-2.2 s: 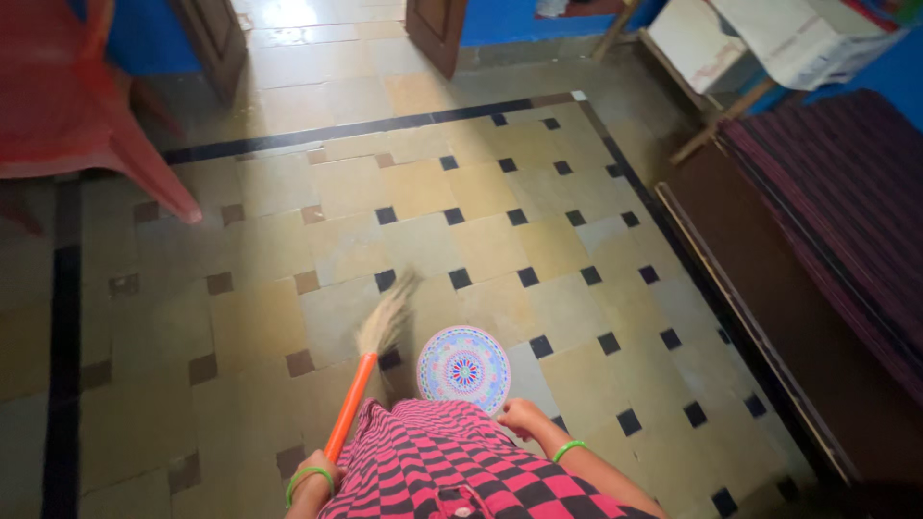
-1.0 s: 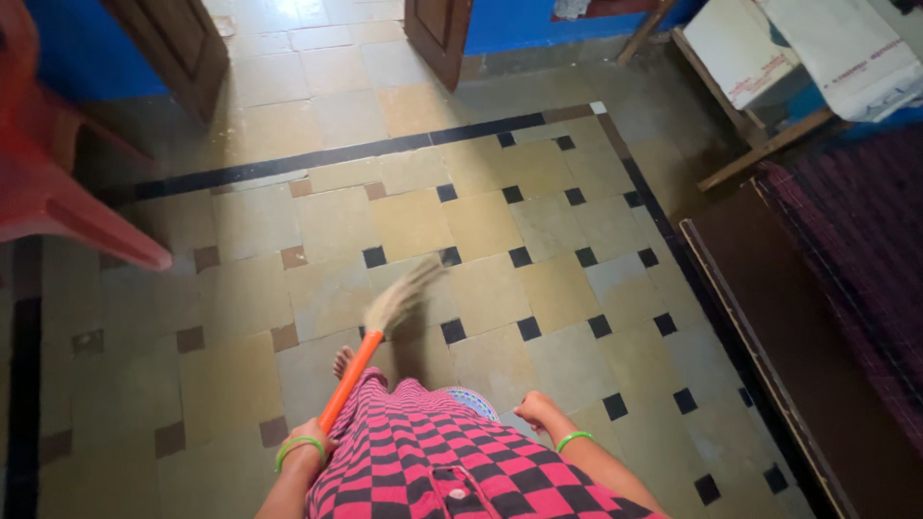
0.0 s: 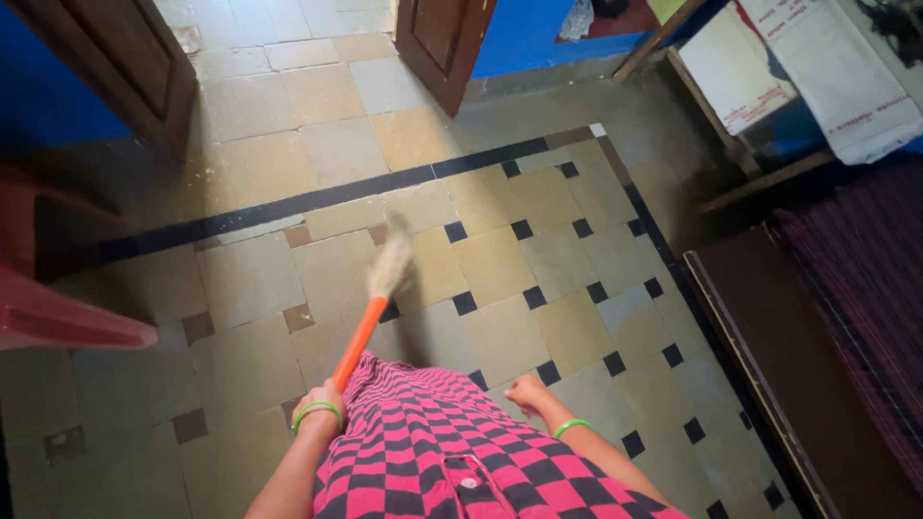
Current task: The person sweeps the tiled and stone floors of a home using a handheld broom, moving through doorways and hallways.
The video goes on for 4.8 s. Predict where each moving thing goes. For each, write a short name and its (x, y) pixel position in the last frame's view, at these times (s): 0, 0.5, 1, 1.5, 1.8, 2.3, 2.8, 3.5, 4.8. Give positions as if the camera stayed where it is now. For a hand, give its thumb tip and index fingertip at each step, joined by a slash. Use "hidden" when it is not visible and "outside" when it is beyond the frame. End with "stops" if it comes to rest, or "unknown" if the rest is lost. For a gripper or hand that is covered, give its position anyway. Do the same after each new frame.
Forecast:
grass broom with orange handle: (374, 310) (342, 276) (320, 222) (375, 149) (334, 128) (251, 147) (392, 160) (360, 242) (376, 397)
left hand: (333, 395)/(329, 392) (333, 371)/(312, 372) (347, 292)/(337, 303) (352, 201)/(346, 202) (306, 183)/(295, 189) (261, 206)/(248, 216) (377, 220)/(359, 220) (364, 312)/(353, 326) (380, 477)/(367, 491)
right hand: (500, 391)/(509, 390) (488, 298)/(494, 299) (505, 248)/(513, 253) (491, 231)/(498, 239) (447, 177)/(454, 185) (409, 135)/(415, 135) (519, 262)/(533, 263) (494, 249)/(502, 251) (549, 430)/(553, 424)

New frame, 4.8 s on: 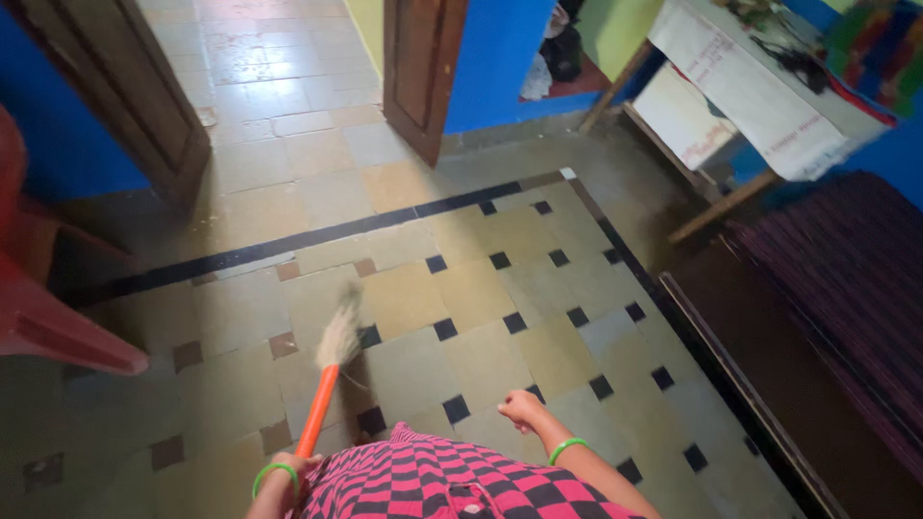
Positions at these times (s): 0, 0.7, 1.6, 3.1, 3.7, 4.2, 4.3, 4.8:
grass broom with orange handle: (329, 376) (454, 491) outside outside outside outside outside outside
left hand: (329, 451)/(317, 467) outside outside outside outside outside outside outside
right hand: (496, 405)/(502, 403) outside outside outside outside outside outside outside

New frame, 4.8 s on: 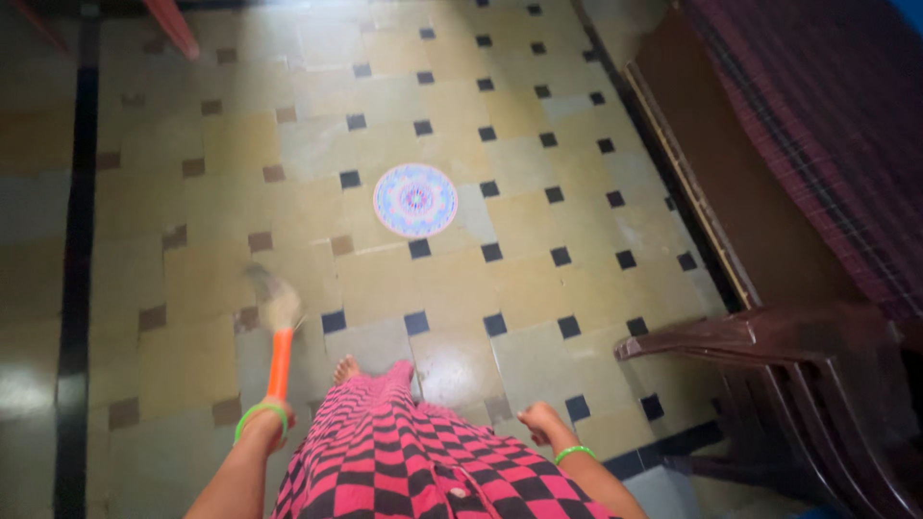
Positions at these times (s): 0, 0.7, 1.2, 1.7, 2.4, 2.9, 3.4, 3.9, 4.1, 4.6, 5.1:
grass broom with orange handle: (283, 340) (375, 369) (203, 481) (217, 496) outside outside outside outside outside (269, 502) (208, 440)
left hand: (296, 416)/(286, 412) (334, 461)/(325, 437) outside outside outside outside outside outside outside outside outside
right hand: (512, 410)/(521, 424) (509, 443)/(512, 449) (427, 495)/(436, 488) outside outside outside outside outside outside outside outside

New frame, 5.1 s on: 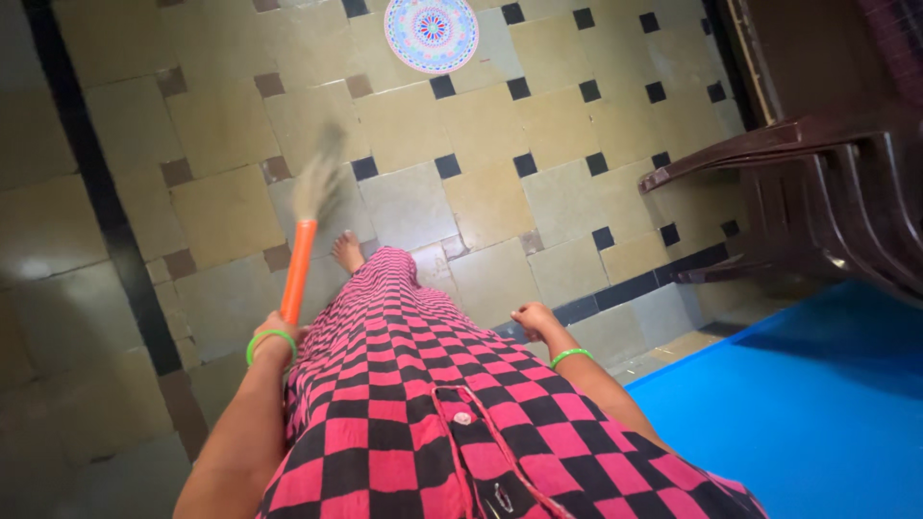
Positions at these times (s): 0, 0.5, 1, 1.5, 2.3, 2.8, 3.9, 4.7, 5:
grass broom with orange handle: (304, 234) (230, 147) (345, 82) (312, 29) outside outside outside outside outside
left hand: (310, 330)/(282, 320) (260, 234)/(239, 232) (289, 142)/(287, 141) (273, 113)/(258, 100) outside outside outside outside outside
right hand: (509, 313)/(515, 317) (477, 213)/(484, 216) (461, 213)/(470, 221) (462, 94)/(471, 101) (486, 38)/(495, 52) outside outside outside outside

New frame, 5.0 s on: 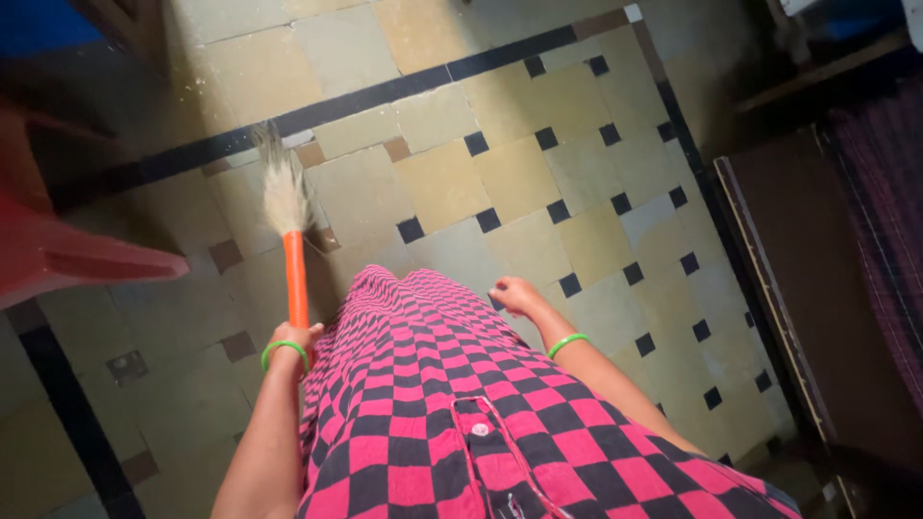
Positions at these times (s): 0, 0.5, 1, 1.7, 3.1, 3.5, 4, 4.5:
grass broom with orange handle: (294, 242) (428, 164) (387, 107) outside (422, 107) (469, 175) (340, 278) (337, 320)
left hand: (321, 327)/(309, 339) (392, 248)/(377, 230) (381, 196)/(364, 186) (332, 38)/(327, 49) (391, 189)/(382, 193) (406, 225)/(397, 228) (375, 373)/(361, 384) (387, 384)/(379, 390)
right hand: (493, 291)/(498, 286) (538, 243)/(540, 249) (544, 158)/(548, 161) (509, 57)/(514, 70) (557, 188)/(570, 198) (562, 206)/(563, 215) (514, 242)/(517, 237) (572, 334)/(579, 338)

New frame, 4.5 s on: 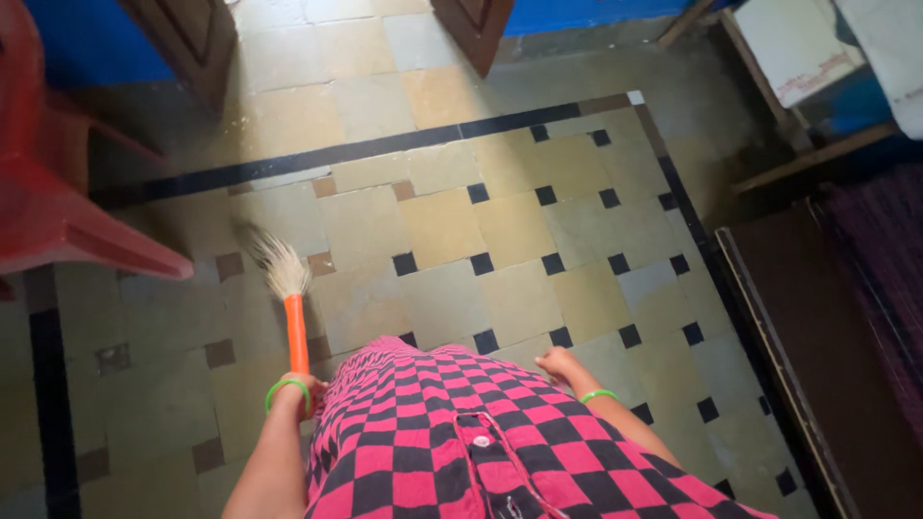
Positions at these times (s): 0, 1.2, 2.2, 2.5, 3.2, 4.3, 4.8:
grass broom with orange handle: (294, 308) (407, 408) outside outside outside outside outside
left hand: (331, 381)/(322, 385) (397, 495)/(378, 497) outside outside outside outside outside
right hand: (530, 359)/(539, 366) (583, 435)/(585, 433) outside outside outside outside outside

